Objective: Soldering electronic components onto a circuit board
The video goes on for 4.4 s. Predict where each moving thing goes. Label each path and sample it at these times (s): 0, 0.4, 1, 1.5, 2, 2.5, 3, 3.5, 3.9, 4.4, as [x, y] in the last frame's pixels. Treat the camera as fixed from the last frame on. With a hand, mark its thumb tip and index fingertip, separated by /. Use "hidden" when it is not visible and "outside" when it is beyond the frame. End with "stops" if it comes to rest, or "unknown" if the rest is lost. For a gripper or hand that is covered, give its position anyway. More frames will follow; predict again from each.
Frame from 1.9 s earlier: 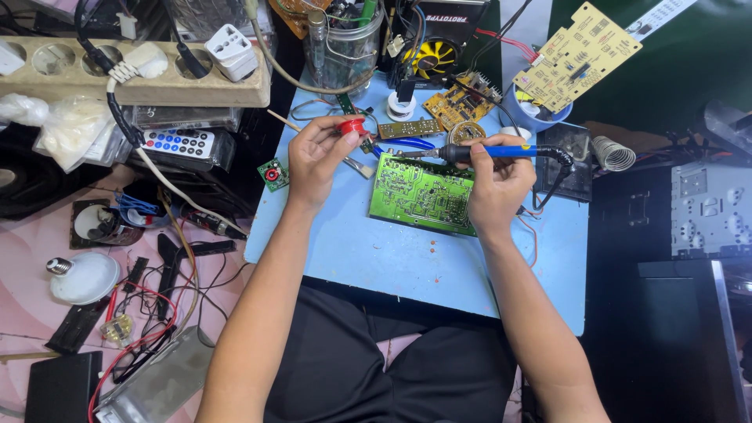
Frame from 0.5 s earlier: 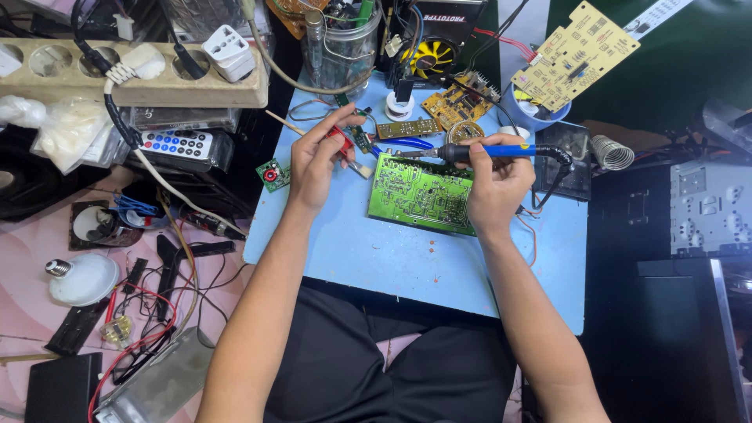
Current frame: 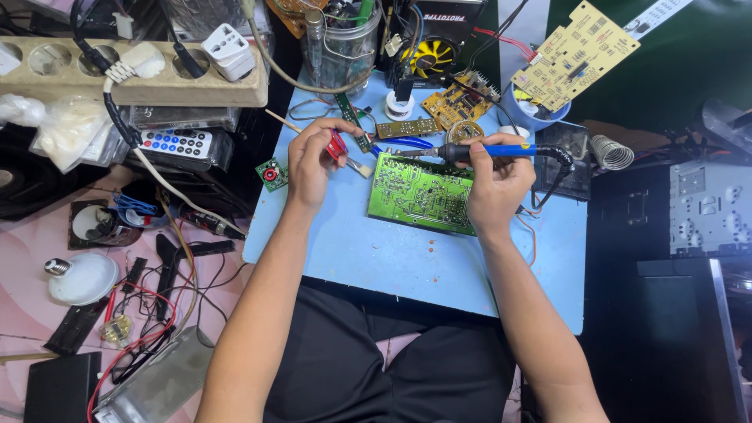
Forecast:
blue soldering iron: [482, 152] [481, 152] [481, 152] [482, 152] [480, 153] [500, 175] [498, 163] [495, 159] [484, 156] [496, 153]
small red solder spool: [336, 145] [337, 144] [338, 137] [342, 148] [351, 143] [362, 154] [458, 163] [460, 164] [448, 162] [458, 159]
left hand: [328, 133]/[351, 131] [331, 128]/[351, 126] [335, 132]/[352, 123] [344, 131]/[355, 138] [345, 126]/[353, 132] [339, 124]/[347, 125] [463, 132]/[451, 135] [459, 149]/[457, 147] [444, 140]/[444, 133] [468, 173]/[430, 94]
right hand: [477, 141]/[483, 144] [475, 141]/[482, 145] [475, 141]/[482, 146] [475, 141]/[483, 145] [474, 142]/[481, 145] [483, 164]/[492, 161] [455, 183]/[474, 149] [454, 168]/[469, 154] [440, 170]/[456, 161] [448, 167]/[466, 162]

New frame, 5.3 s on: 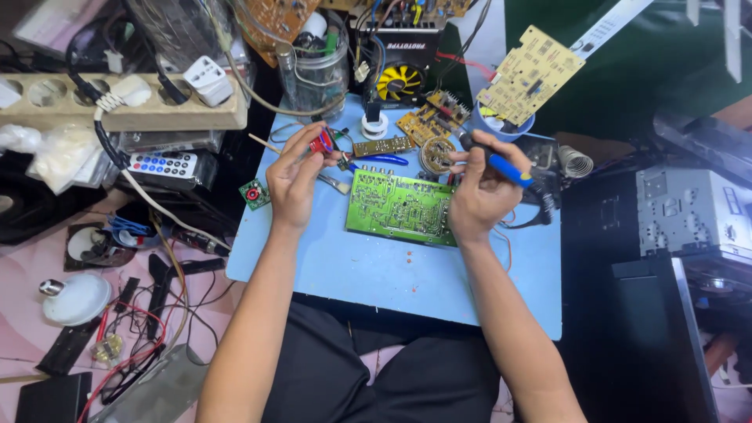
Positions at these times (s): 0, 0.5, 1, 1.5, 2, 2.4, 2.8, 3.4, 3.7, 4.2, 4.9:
blue soldering iron: [491, 157] [501, 138] [447, 113] [442, 147] [468, 172] [446, 180] [439, 182] [439, 182] [439, 182] [436, 182] [433, 185]
small red solder spool: [321, 142] [326, 163] [323, 156] [315, 153] [327, 155] [326, 156] [323, 154] [325, 155] [326, 155] stops
left hand: [316, 151]/[320, 125] [312, 155]/[328, 147] [317, 161]/[313, 133] [327, 164]/[313, 133] [341, 166]/[326, 140] [341, 165]/[325, 139] [338, 163]/[323, 138] [342, 165]/[325, 139] [341, 165]/[326, 140] [345, 167]/[328, 140] [347, 169]/[332, 142]
right hand: [476, 147]/[489, 145] [502, 125]/[509, 127] [426, 132]/[430, 109] [427, 147]/[438, 138] [454, 169]/[472, 163] [439, 174]/[450, 174] [426, 178]/[437, 177] [428, 177]/[437, 176] [427, 177]/[437, 176] stops

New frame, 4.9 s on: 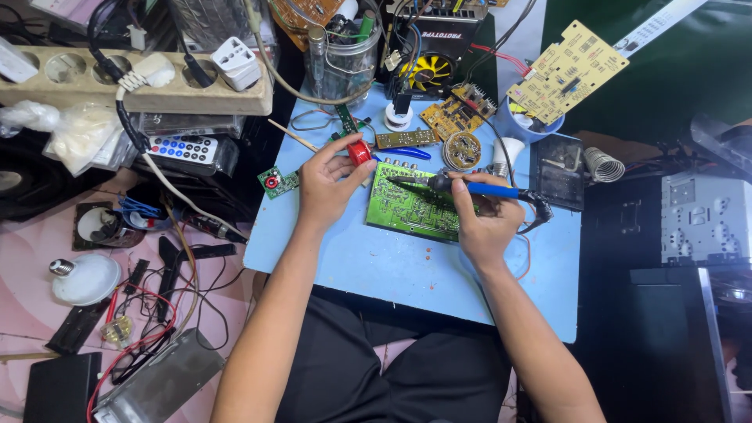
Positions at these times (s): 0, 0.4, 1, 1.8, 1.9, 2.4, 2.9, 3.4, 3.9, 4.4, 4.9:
left hand: [375, 165]/[361, 136] [377, 165]/[362, 136] [371, 160]/[356, 133] [372, 161]/[357, 135] [372, 161]/[357, 135] [372, 161]/[357, 135] [368, 157]/[353, 130] [368, 157]/[357, 131] [364, 155]/[356, 131] stops

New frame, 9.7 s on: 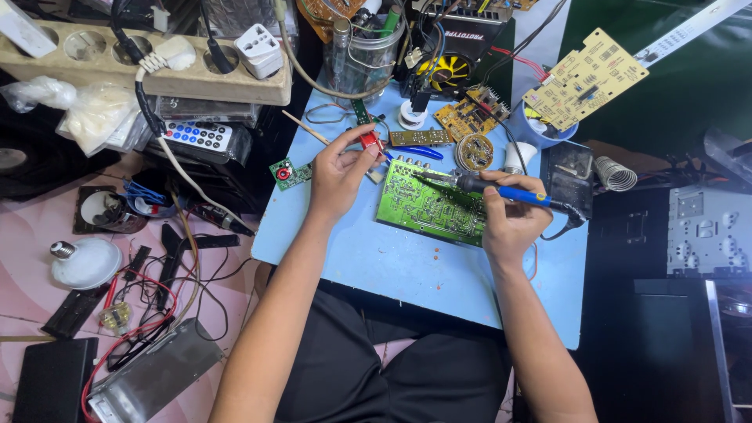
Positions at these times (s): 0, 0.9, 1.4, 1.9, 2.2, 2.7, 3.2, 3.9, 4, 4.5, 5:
blue soldering iron: [495, 190] [490, 191] [490, 192] [491, 191] [496, 187] [504, 181] [504, 180] [516, 177] [524, 178] [548, 177] [546, 178]
small red solder spool: [370, 140] [371, 141] [371, 141] [372, 141] [372, 146] [373, 147] [379, 158] [359, 153] [358, 150] [363, 151] [366, 153]
left hand: [378, 150]/[375, 129] [378, 150]/[375, 129] [378, 149]/[375, 129] [376, 149]/[375, 129] [378, 158]/[378, 130] [381, 162]/[380, 132] [379, 155]/[384, 143] [349, 138]/[361, 134] [349, 137]/[355, 131] [353, 142]/[354, 134] [356, 142]/[355, 140]
right hand: [487, 181]/[501, 185] [481, 182]/[495, 185] [482, 183]/[496, 186] [483, 183]/[497, 185] [493, 178]/[505, 182] [505, 172]/[508, 176] [504, 172]/[507, 174] [521, 169]/[522, 172] [530, 169]/[532, 172] [551, 171]/[557, 172] [551, 172]/[556, 174]

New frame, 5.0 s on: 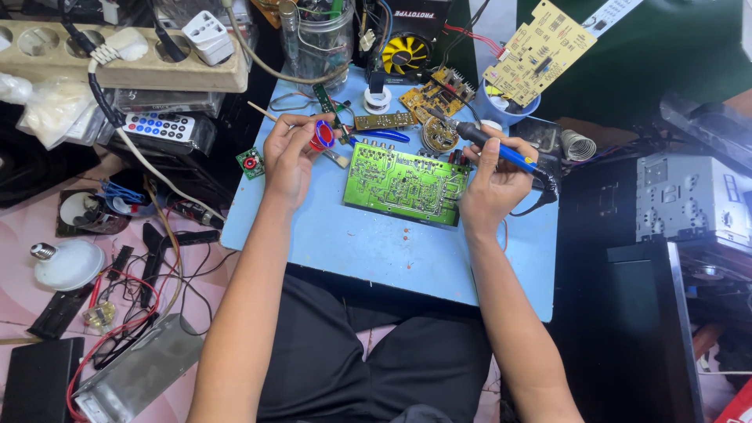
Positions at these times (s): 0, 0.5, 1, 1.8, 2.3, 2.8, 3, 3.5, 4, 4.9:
blue soldering iron: [492, 146] [491, 146] [491, 144] [493, 143] [491, 147] [490, 144] [490, 147] [487, 151] [496, 151] [504, 66]
small red solder spool: [322, 135] [321, 135] [322, 124] [312, 125] [313, 128] [309, 127] [309, 131] [319, 127] [347, 116] [364, 34]
black power supply with yellow fan: [410, 39] [410, 39] [410, 39] [410, 39] [410, 39] [410, 39] [410, 39] [410, 39] [395, 84] [430, 66]
orange circuit board with yellow-green underside: hidden hidden hidden outside outside outside outside outside [429, 128] [446, 27]
left hand: [311, 124]/[310, 123] [308, 119]/[320, 120] [321, 123]/[322, 109] [307, 123]/[316, 109] [308, 120]/[316, 109] [305, 124]/[314, 114] [304, 126]/[313, 114] [319, 129]/[328, 114] [346, 116]/[359, 95] [424, 75]/[398, 29]
right hand: [496, 139]/[503, 142] [494, 140]/[501, 143] [494, 139]/[501, 141] [497, 138]/[504, 142] [496, 135]/[503, 139] [493, 141]/[501, 145] [496, 140]/[504, 143] [494, 147]/[502, 147] [482, 146]/[489, 139] [505, 52]/[508, 48]

